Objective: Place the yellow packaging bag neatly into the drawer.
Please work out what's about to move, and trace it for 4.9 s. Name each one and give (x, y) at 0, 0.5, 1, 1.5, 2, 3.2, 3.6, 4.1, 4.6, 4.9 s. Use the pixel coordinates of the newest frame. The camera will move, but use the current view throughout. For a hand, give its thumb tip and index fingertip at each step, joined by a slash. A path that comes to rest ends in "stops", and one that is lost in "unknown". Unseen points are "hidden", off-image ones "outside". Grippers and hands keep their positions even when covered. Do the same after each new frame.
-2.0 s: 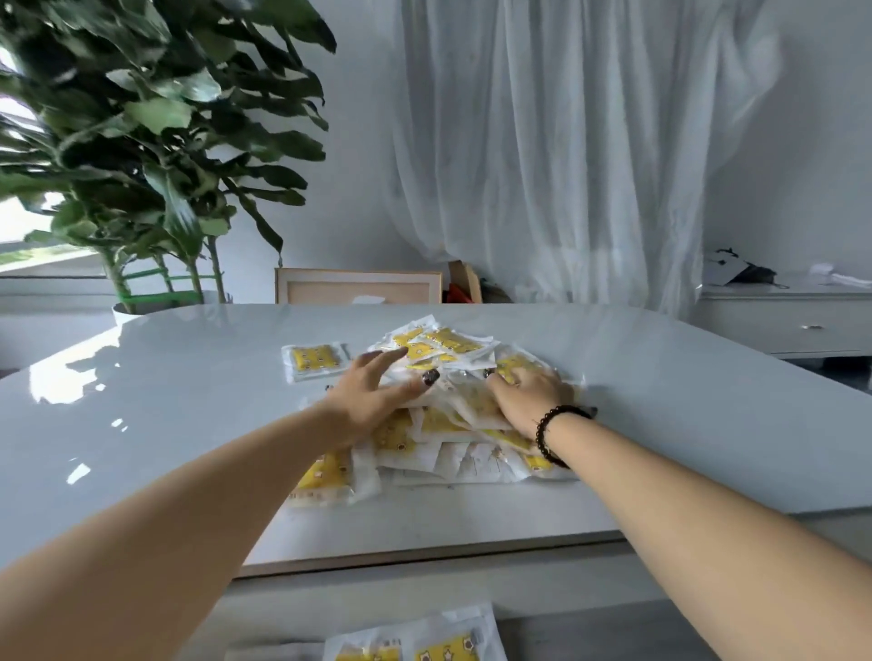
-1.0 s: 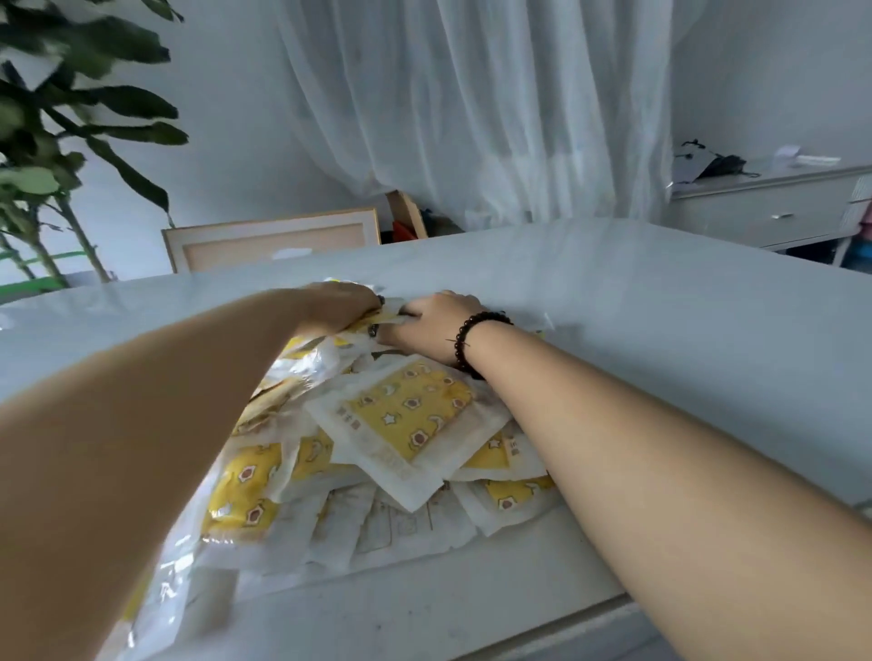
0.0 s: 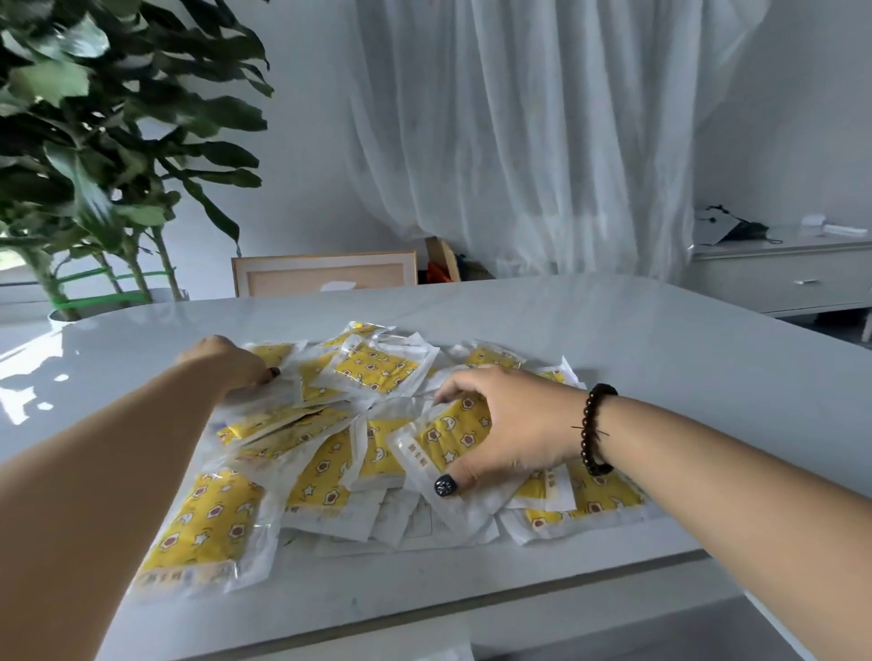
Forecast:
yellow packet in clear wrapper: (270, 358) (215, 317) (132, 333) outside hidden (220, 640) outside outside outside outside
yellow packet in clear wrapper: (456, 432) (453, 432) (502, 376) hidden hidden outside outside outside outside hidden
yellow packet in clear wrapper: (534, 485) (534, 485) (534, 485) hidden hidden (460, 465) (454, 484) (552, 494) (546, 516) (481, 449)
left hand: (273, 376)/(234, 380) (222, 356)/(204, 372) (170, 479)/(188, 419) outside unknown
right hand: (432, 486)/(422, 395) (425, 479)/(443, 399) (493, 358)/(505, 299) (533, 655)/(527, 433) outside/(369, 501) (482, 487)/(518, 418) (474, 504)/(529, 421) (589, 498)/(586, 475) (593, 524)/(580, 492) (536, 475)/(516, 428)

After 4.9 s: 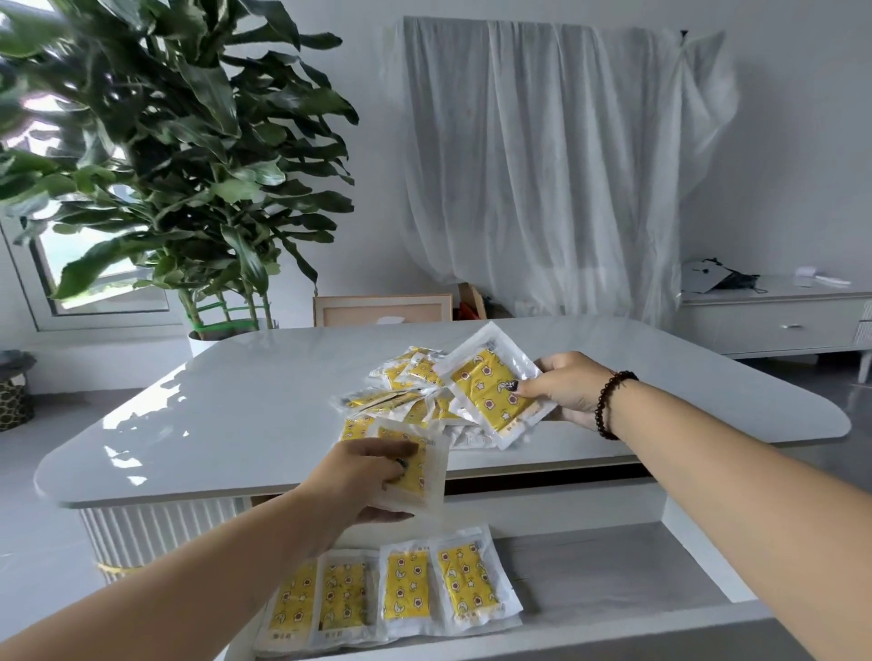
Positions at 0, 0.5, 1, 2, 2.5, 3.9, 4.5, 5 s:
yellow packet in clear wrapper: (402, 463) (366, 467) (364, 416) (377, 395) (398, 423) (415, 449) (407, 440) (400, 403)
yellow packet in clear wrapper: (493, 390) (427, 449) (474, 411) (455, 412) (448, 413) (448, 408) (438, 394) (482, 384)
left hand: (401, 470)/(421, 453) (391, 447)/(391, 443) (371, 427)/(353, 369) (394, 403)/(377, 376) (403, 394)/(410, 370) (436, 390)/(431, 405) (428, 390)/(427, 384) (420, 398)/(402, 370)
right hand: (513, 397)/(508, 384) (437, 458)/(449, 413) (459, 394)/(492, 396) (442, 394)/(470, 373) (442, 383)/(457, 376) (457, 367)/(461, 376) (434, 396)/(451, 391) (478, 391)/(482, 388)

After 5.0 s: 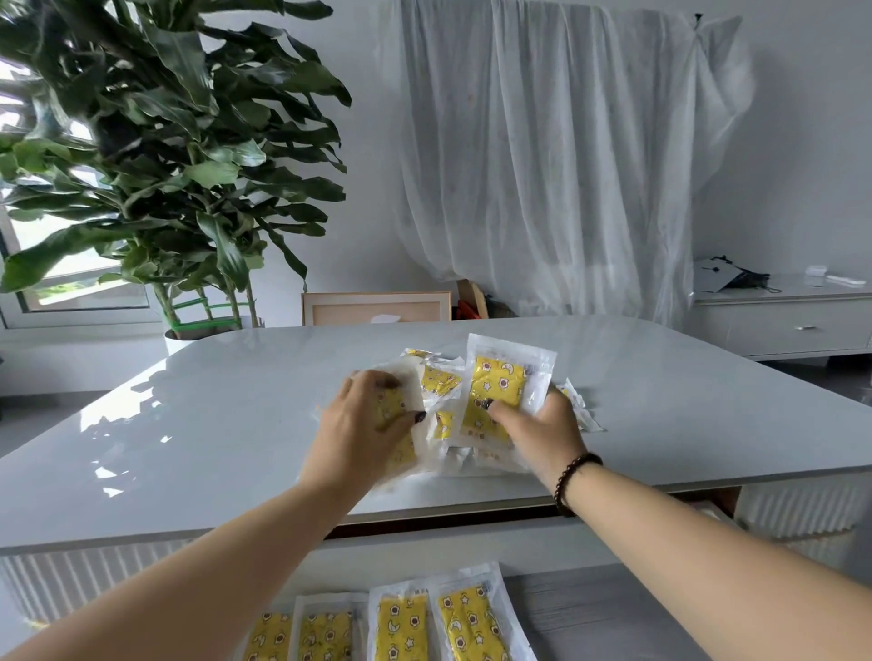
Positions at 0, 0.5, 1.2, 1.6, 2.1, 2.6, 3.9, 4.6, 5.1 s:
yellow packet in clear wrapper: (395, 423) (402, 437) (404, 465) (425, 519) (416, 571) (422, 599) (550, 563) (583, 614) (583, 614)
yellow packet in clear wrapper: (495, 398) (476, 438) (487, 479) (565, 519) (545, 603) (526, 620) outside (547, 648) (555, 651)
left hand: (419, 416)/(398, 381) (420, 464)/(416, 389) (437, 503)/(365, 370) (450, 551)/(400, 494) (421, 593)/(405, 536) (427, 627)/(413, 577) (539, 585)/(521, 572) outside/(550, 606) outside/(556, 609)
right hand: (490, 406)/(495, 403) (469, 428)/(485, 393) (468, 469)/(494, 408) (549, 513)/(549, 488) (535, 601)/(544, 592) (517, 607)/(543, 610) (561, 567)/(578, 551) (580, 607)/(593, 582) (582, 621)/(610, 608)

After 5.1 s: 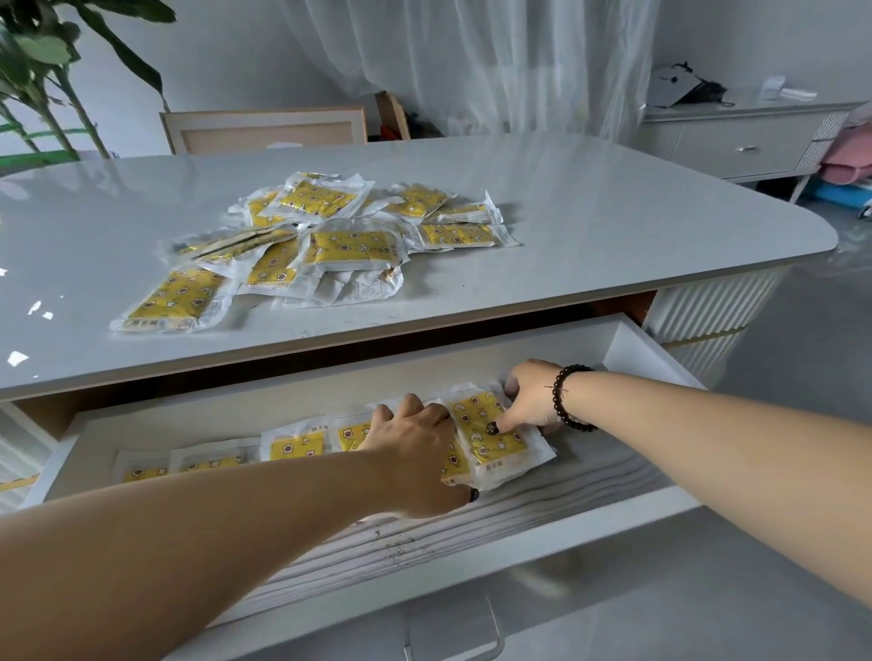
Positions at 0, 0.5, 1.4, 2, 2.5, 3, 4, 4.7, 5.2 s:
yellow packet in clear wrapper: (454, 461) (445, 456) (429, 447) stops
yellow packet in clear wrapper: (177, 297) (177, 297) (177, 297) (196, 283) (169, 281) (144, 240) (115, 280) (217, 364) (224, 397)
yellow packet in clear wrapper: (352, 247) (352, 247) (352, 247) (353, 246) (345, 247) (306, 161) (221, 227) (246, 346) (237, 388)
left hand: (481, 484)/(460, 426) (505, 471)/(464, 408) (323, 384)/(324, 361) (211, 292)/(158, 288) (191, 309)/(135, 312) (106, 273)/(106, 258) (115, 246)/(126, 224) (190, 324)/(216, 301) (208, 430)/(214, 364)
right hand: (483, 432)/(513, 418) (520, 425)/(518, 390) (449, 376)/(473, 376) (374, 249)/(423, 226) (328, 247)/(397, 236) (304, 145)/(311, 122) (187, 279)/(242, 250) (206, 277)/(187, 228) (183, 278)/(209, 265)

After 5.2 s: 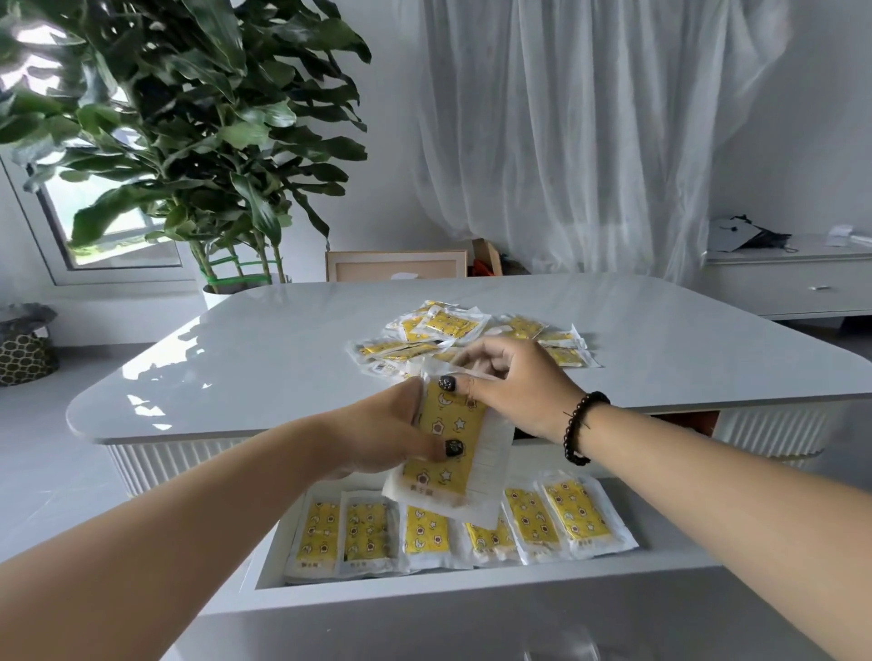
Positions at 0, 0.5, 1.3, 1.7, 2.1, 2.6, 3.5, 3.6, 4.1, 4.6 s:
yellow packet in clear wrapper: (439, 443) (404, 447) (362, 413) (340, 418) (364, 407) (338, 411) (331, 408) (334, 405) (368, 422) (394, 427)
yellow packet in clear wrapper: (446, 439) (408, 444) (365, 413) (341, 418) (365, 407) hidden hidden hidden hidden hidden
yellow packet in clear wrapper: (435, 366) (435, 366) (453, 360) (462, 357) (426, 355) (368, 380) (366, 376) (370, 372) (420, 390) (430, 419)
yellow packet in clear wrapper: hidden hidden hidden hidden hidden hidden (468, 347) (467, 338) (499, 340) (449, 379)
left hand: (447, 455)/(453, 421) (418, 434)/(418, 424) (354, 390)/(304, 330) (330, 394)/(356, 393) (370, 359)/(388, 387) (360, 370)/(355, 376) (355, 365)/(353, 367) (359, 363)/(357, 365) (408, 373)/(404, 374) (425, 378)/(427, 376)
right hand: (444, 377)/(450, 372) (419, 385)/(425, 392) (429, 373)/(455, 364) (477, 343)/(483, 340) (454, 360)/(475, 340) (485, 358)/(492, 354) (468, 344)/(501, 326) (468, 331)/(491, 318) (519, 340)/(542, 304) (454, 386)/(485, 398)

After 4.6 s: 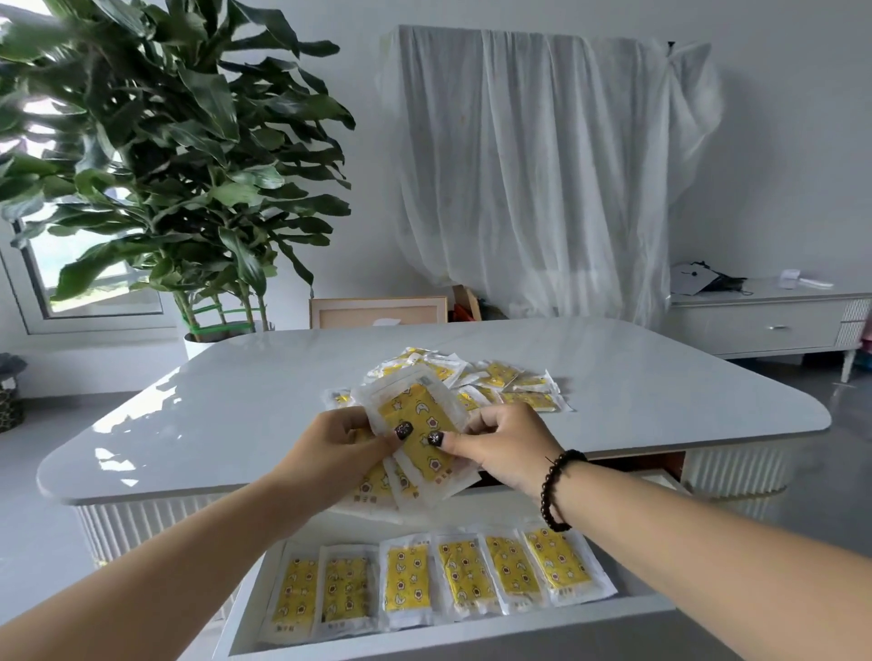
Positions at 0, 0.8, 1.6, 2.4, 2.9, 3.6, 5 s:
yellow packet in clear wrapper: (371, 480) (378, 411) (428, 464) (471, 480) (453, 480) (395, 497) (299, 546)
yellow packet in clear wrapper: (424, 431) (492, 401) (568, 467) (595, 551) (596, 562) hidden hidden
left hand: (401, 430)/(404, 427) (390, 416)/(391, 381) (421, 485)/(443, 459) (468, 491)/(493, 469) (455, 485)/(477, 458) (396, 497)/(421, 470) (304, 541)/(327, 515)
right hand: (429, 437)/(459, 448) (491, 388)/(501, 372) (558, 450)/(556, 424) (593, 534)/(605, 524) (594, 539)/(604, 515) (531, 608)/(497, 532) (417, 631)/(399, 554)

